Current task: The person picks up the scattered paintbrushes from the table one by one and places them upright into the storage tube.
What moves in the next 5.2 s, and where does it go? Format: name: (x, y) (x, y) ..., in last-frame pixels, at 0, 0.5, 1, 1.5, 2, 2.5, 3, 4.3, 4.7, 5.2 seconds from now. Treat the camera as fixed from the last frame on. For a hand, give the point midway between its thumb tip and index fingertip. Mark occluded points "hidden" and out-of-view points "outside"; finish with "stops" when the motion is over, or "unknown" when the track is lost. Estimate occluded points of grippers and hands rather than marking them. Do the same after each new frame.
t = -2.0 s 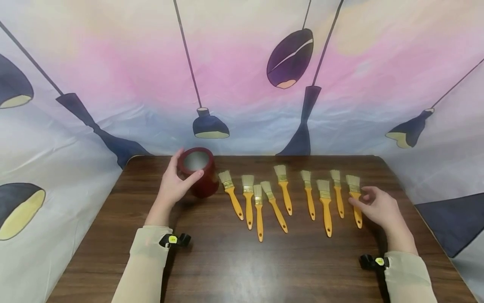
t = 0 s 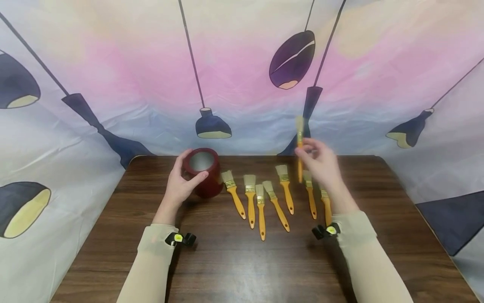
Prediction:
wide yellow-handled paintbrush: (300, 149) (246, 131) (212, 138) (206, 155) (196, 163) stops
right hand: (293, 144) (236, 129) (203, 138) (199, 155) (201, 152) (228, 150) (281, 165) (334, 186) stops

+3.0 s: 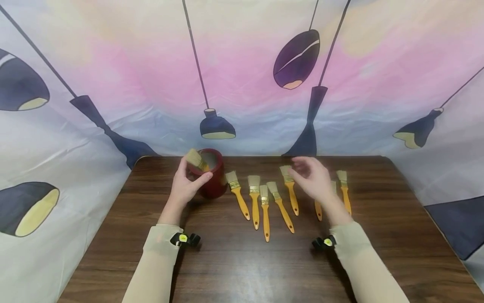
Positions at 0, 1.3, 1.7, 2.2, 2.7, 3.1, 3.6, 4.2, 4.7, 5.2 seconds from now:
narrow yellow-handled paintbrush: (345, 192) (345, 192) (348, 193) (349, 192) (350, 185) (345, 180) (328, 174) (283, 148) (248, 123) (211, 144)
right hand: (285, 166) (339, 187) (341, 188) (342, 189) (344, 182) (340, 177) (323, 173) (277, 144) (239, 123) (203, 140)

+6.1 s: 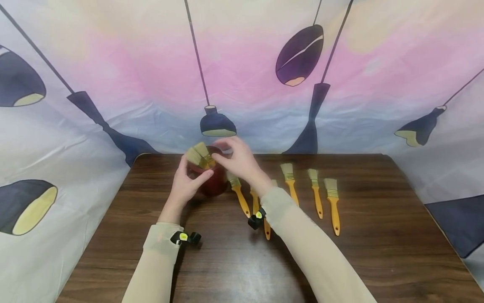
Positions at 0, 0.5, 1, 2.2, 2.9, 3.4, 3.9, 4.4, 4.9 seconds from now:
wide yellow-handled paintbrush: (334, 205) (334, 205) (334, 205) (335, 205) (339, 203) (340, 193) (337, 188) (337, 184) (322, 166)
right hand: (207, 150) (238, 153) (304, 164) (327, 197) (332, 197) (332, 188) (330, 184) (329, 185) (313, 166)

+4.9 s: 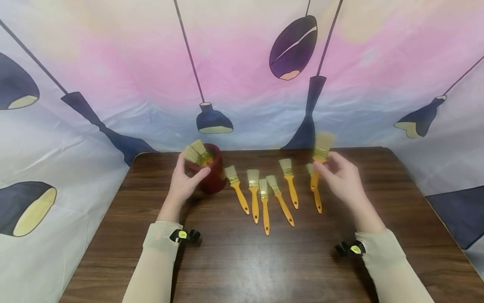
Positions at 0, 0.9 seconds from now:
wide yellow-handled paintbrush: (318, 161) (228, 116)
right hand: (310, 162) (218, 116)

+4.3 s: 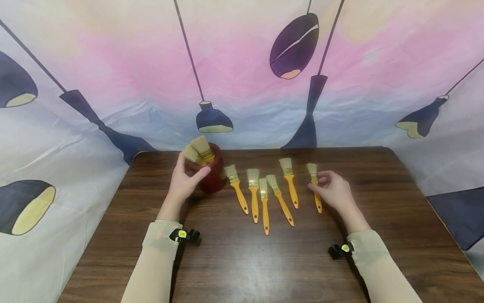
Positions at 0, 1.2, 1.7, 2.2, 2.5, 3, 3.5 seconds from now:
narrow yellow-handled paintbrush: (315, 187) (319, 187) (318, 185) (316, 181) (314, 176) (288, 158) (228, 125)
right hand: (309, 180) (311, 183) (311, 180) (309, 177) (307, 172) (282, 155) (226, 123)

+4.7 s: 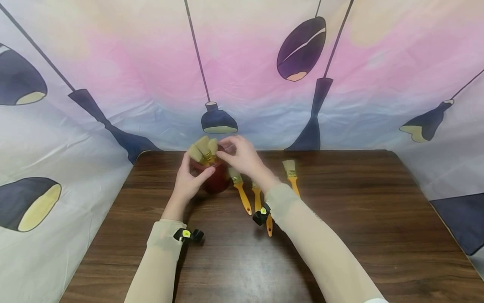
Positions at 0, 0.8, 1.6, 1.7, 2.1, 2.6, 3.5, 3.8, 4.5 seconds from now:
wide yellow-handled paintbrush: (293, 183) (293, 183) (293, 183) (293, 183) (296, 183) (297, 183) (300, 181) (297, 171) (264, 136)
right hand: (211, 148) (259, 149) (292, 168) (292, 170) (289, 178) (289, 179) (291, 177) (287, 166) (254, 133)

